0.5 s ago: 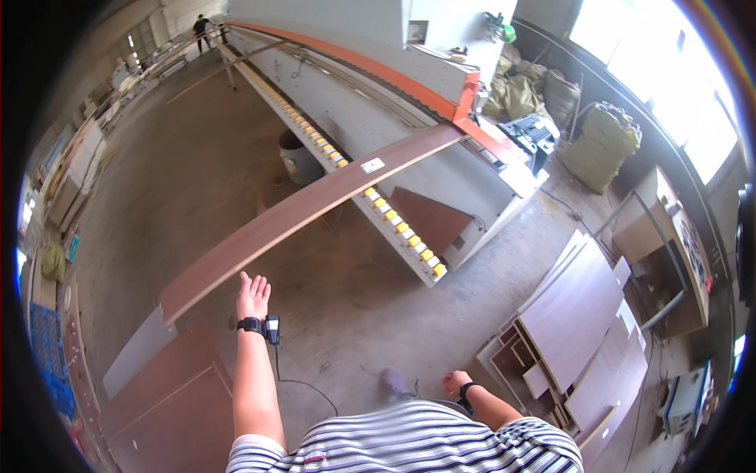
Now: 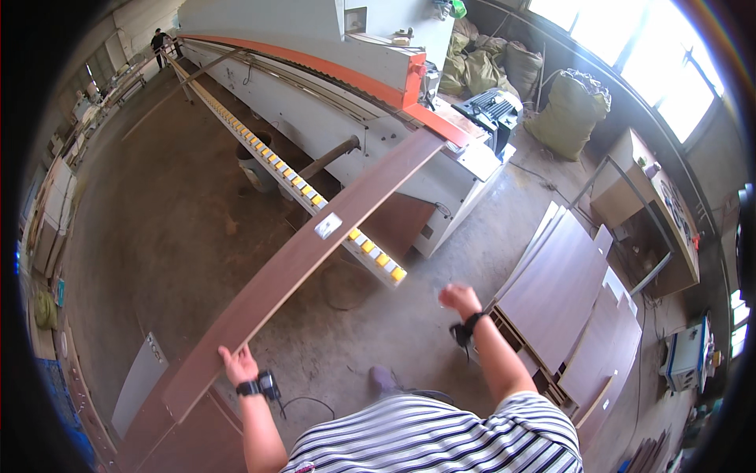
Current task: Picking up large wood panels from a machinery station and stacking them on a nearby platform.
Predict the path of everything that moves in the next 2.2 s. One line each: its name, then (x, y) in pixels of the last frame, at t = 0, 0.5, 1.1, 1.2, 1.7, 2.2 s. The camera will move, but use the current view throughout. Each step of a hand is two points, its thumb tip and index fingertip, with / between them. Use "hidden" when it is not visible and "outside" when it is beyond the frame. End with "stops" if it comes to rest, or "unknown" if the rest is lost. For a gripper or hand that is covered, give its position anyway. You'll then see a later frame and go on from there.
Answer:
long narrow brown wood panel: (302, 253) (304, 356) (212, 421) (192, 423) (138, 439) (143, 440)
left hand: (217, 350)/(226, 338) (233, 440)/(238, 428) (211, 427)/(220, 427) (206, 414)/(211, 414) (216, 448)/(217, 444) (297, 471)/(299, 469)
right hand: (449, 285)/(444, 290) (455, 196)/(449, 197) (351, 303)/(349, 288) (302, 338)/(296, 329) (178, 378)/(177, 375) (232, 384)/(233, 383)

